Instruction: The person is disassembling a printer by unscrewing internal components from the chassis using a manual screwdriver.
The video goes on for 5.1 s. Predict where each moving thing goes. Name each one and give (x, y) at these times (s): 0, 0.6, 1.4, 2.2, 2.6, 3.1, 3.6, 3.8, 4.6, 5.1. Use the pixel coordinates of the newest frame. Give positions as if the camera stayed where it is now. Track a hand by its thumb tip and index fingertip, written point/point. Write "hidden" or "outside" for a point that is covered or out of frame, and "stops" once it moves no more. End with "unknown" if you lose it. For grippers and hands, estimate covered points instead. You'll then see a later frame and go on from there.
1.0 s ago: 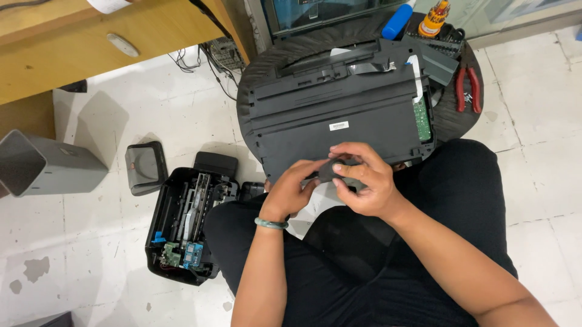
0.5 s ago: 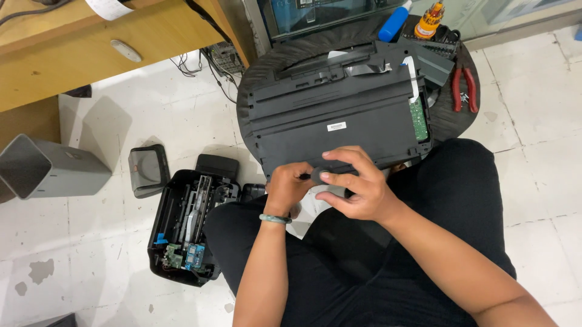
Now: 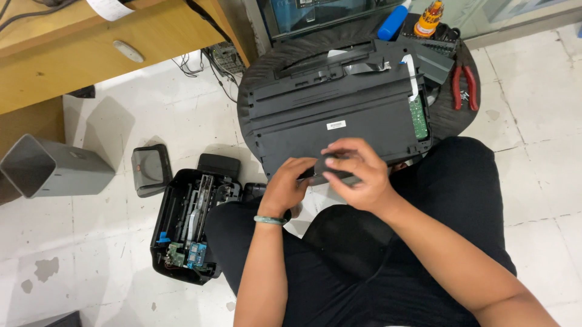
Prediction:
black-handled screwdriver: (322, 167) (324, 170) (328, 168) (326, 164) (335, 163) (342, 154) (342, 153) (346, 151) (391, 147) (368, 199)
left hand: (312, 179)/(318, 161) (317, 183)/(309, 168) (310, 176)/(311, 172) (313, 176)/(310, 176) (313, 176)/(310, 176) (314, 176)/(308, 176) (315, 172)/(308, 175) (317, 172)/(308, 173) (335, 153)/(331, 147) (352, 155)/(344, 144)
right hand: (324, 172)/(326, 163) (318, 178)/(321, 167) (324, 173)/(329, 166) (327, 169)/(337, 159) (335, 168)/(346, 162) (346, 153)/(360, 143) (347, 149)/(360, 137) (361, 147)/(371, 135) (440, 108)/(446, 102) (355, 147)/(350, 146)

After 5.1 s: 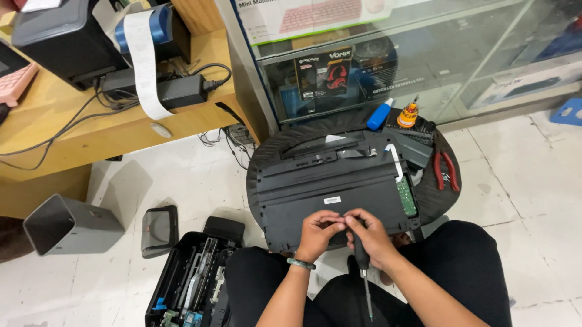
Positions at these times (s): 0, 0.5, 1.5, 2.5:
black-handled screwdriver: (363, 270) (358, 270) (405, 237) (447, 211)
left hand: (347, 226)/(340, 215) (332, 221)/(329, 214) (341, 223)/(351, 219) (360, 208)/(367, 208)
right hand: (349, 218)/(345, 217) (335, 224)/(335, 230) (406, 189)/(407, 188) (459, 169)/(455, 172)

